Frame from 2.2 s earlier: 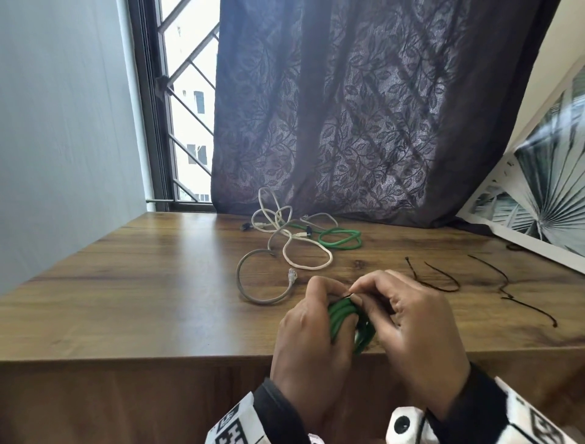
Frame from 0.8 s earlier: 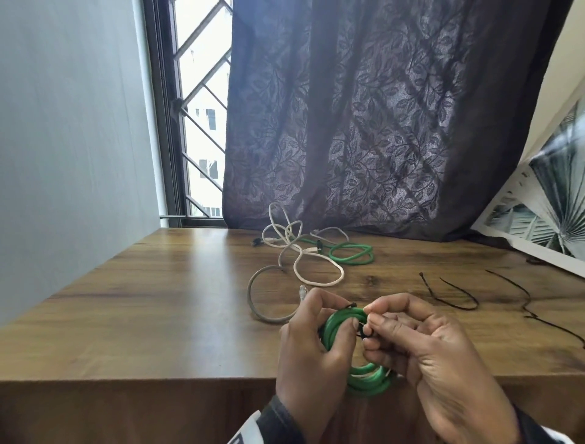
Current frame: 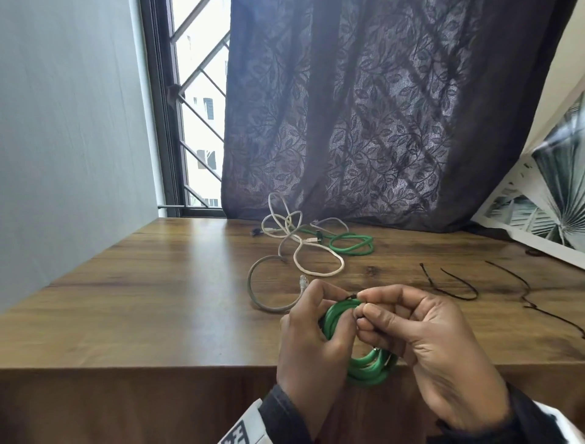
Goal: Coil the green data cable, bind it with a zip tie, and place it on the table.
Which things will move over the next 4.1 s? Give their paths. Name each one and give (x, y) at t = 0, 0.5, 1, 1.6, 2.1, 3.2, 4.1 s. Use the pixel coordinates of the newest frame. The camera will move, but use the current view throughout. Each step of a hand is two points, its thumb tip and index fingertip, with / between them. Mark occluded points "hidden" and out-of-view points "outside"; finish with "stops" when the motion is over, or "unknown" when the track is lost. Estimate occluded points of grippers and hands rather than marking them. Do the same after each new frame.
coiled green data cable: (359, 341) (359, 342) (361, 343) (370, 350) (370, 354) (374, 365) (363, 347)
black zip tie: (356, 301) (361, 305) (363, 307) (370, 313) (373, 320) (385, 326) (383, 332)
left hand: (357, 313)/(351, 307) (365, 318)/(358, 309) (361, 315)/(362, 309) (367, 316)/(368, 310) (369, 320)/(370, 314) (380, 344)/(383, 327) (370, 340)/(379, 330)
right hand: (364, 320)/(356, 306) (368, 324)/(370, 311) (368, 327)/(401, 296) (368, 322)/(406, 302) (369, 325)/(409, 304) (379, 332)/(405, 309) (386, 329)/(382, 324)

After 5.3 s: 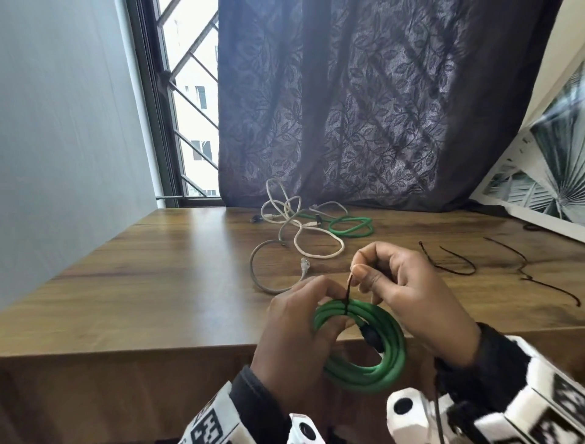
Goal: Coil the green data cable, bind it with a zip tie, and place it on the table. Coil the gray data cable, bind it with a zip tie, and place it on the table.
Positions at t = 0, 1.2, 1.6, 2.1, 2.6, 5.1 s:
coiled green data cable: (360, 344) (295, 347) (227, 320) (123, 257) (100, 266) (100, 266)
black zip tie: (347, 297) (286, 290) (213, 279) (121, 244) (103, 251) (103, 251)
gray data cable: (276, 241) (276, 241) (276, 241) (276, 241) (276, 241) (105, 149)
left hand: (356, 321)/(354, 304) (300, 311)/(287, 308) (224, 295)/(217, 289) (92, 232)/(87, 244) (82, 267)/(81, 274) outside
right hand: (342, 265)/(348, 276) (280, 297)/(290, 303) (225, 278)/(225, 267) (147, 244)/(143, 243) (128, 240)/(145, 243) (285, 196)/(284, 205)

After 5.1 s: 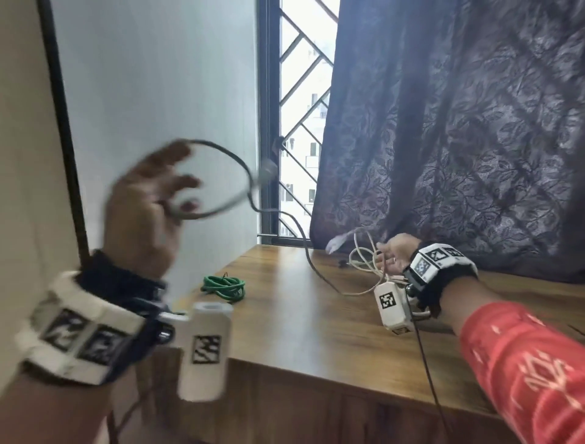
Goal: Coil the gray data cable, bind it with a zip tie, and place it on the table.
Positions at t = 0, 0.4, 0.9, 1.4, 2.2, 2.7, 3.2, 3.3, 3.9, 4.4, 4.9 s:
gray data cable: (254, 203) (345, 274) (389, 292) (350, 376) (432, 358) (374, 379) (406, 366) (420, 365) (474, 316) (416, 231) (416, 250)
left hand: (179, 180)/(187, 155) (346, 254)/(346, 209) (417, 301)/(402, 323) (461, 430)/(446, 437) (439, 364)/(445, 370) (456, 438)/(447, 430) (448, 363)/(418, 373) (450, 365)/(423, 376) (410, 370)/(431, 342) (407, 224)/(387, 232) (412, 213)/(404, 228)
right hand: (379, 247)/(378, 255) (393, 256)/(367, 255) (520, 297)/(494, 307) (525, 342)/(520, 345) (538, 355)/(536, 362) (506, 364)/(488, 374) (479, 412)/outside (491, 390)/outside (533, 271)/(515, 284) (407, 250)/(422, 254) (436, 218)/(461, 247)

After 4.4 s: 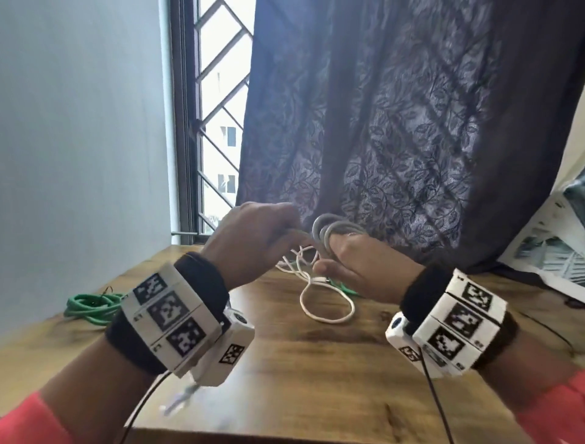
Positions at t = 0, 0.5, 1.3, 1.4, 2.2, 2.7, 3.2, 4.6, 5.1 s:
gray data cable: (331, 233) (325, 257) (332, 270) (326, 292) (347, 327) (344, 342) (342, 345) (336, 342) (359, 350)
left hand: (310, 230)/(292, 238) (314, 218)/(307, 234) (348, 358)/(348, 357) (342, 360)/(336, 360) (247, 268)/(246, 266) (332, 348)/(343, 319) (341, 339)/(343, 331) (308, 310)/(338, 337) (337, 320)/(362, 333)
right hand: (309, 262)/(330, 263) (338, 226)/(364, 260) (314, 283)/(321, 290) (326, 298)/(328, 317) (351, 287)/(373, 346) (333, 296)/(361, 356) (352, 282)/(340, 331) (347, 309)/(321, 312) (370, 307)/(339, 319)

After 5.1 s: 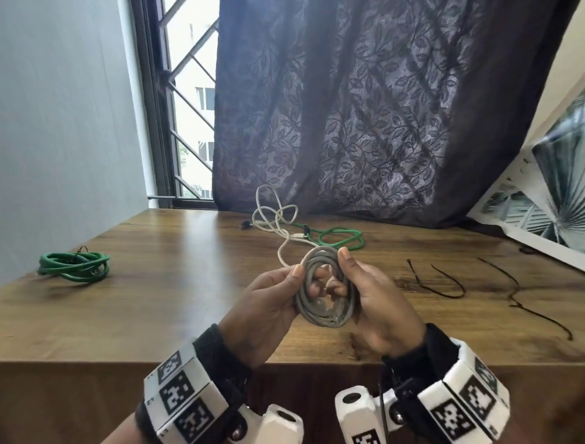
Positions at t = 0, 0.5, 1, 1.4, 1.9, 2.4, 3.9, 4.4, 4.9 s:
gray data cable: (325, 286) (329, 274) (326, 273) (314, 276) (293, 279) (307, 289) (262, 264) (247, 258) (327, 295)
black zip tie: (441, 294) (441, 294) (441, 294) (425, 286) (376, 256) (313, 298) (347, 335) (379, 325) hidden
left hand: (306, 260)/(330, 272) (322, 244)/(331, 262) (312, 258)/(330, 262) (299, 257)/(317, 265) (281, 256)/(301, 272) (307, 280)/(321, 291) (258, 245)/(256, 246) (246, 236)/(242, 237) (341, 294)/(327, 286)
right hand: (336, 247)/(308, 261) (474, 270)/(476, 274) (411, 271)/(415, 270) (410, 282)/(416, 276) (387, 266)/(385, 263) (335, 302)/(341, 310) (405, 374)/(383, 347) (478, 402)/(431, 357) (423, 364)/(389, 323)

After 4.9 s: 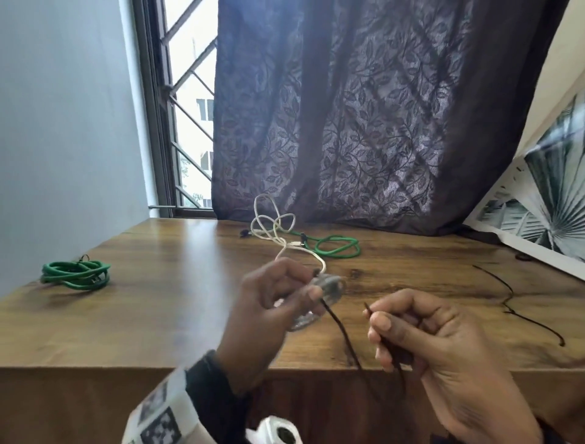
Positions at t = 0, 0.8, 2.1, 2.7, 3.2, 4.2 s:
gray data cable: (315, 300) (325, 313) (325, 334) (328, 342) (317, 341) (317, 366)
black zip tie: (356, 362) (374, 394) (351, 311) (386, 302) (368, 335) (378, 262)
left hand: (328, 298)/(316, 291) (349, 319)/(336, 312) (339, 344)/(333, 333) (342, 345)/(338, 328) (325, 313)/(334, 302) (326, 340)/(334, 332)
right hand: (395, 360)/(371, 326) (340, 317)/(369, 308) (360, 286)/(338, 277) (327, 297)/(332, 303) (326, 291)/(320, 293) (430, 235)/(431, 210)

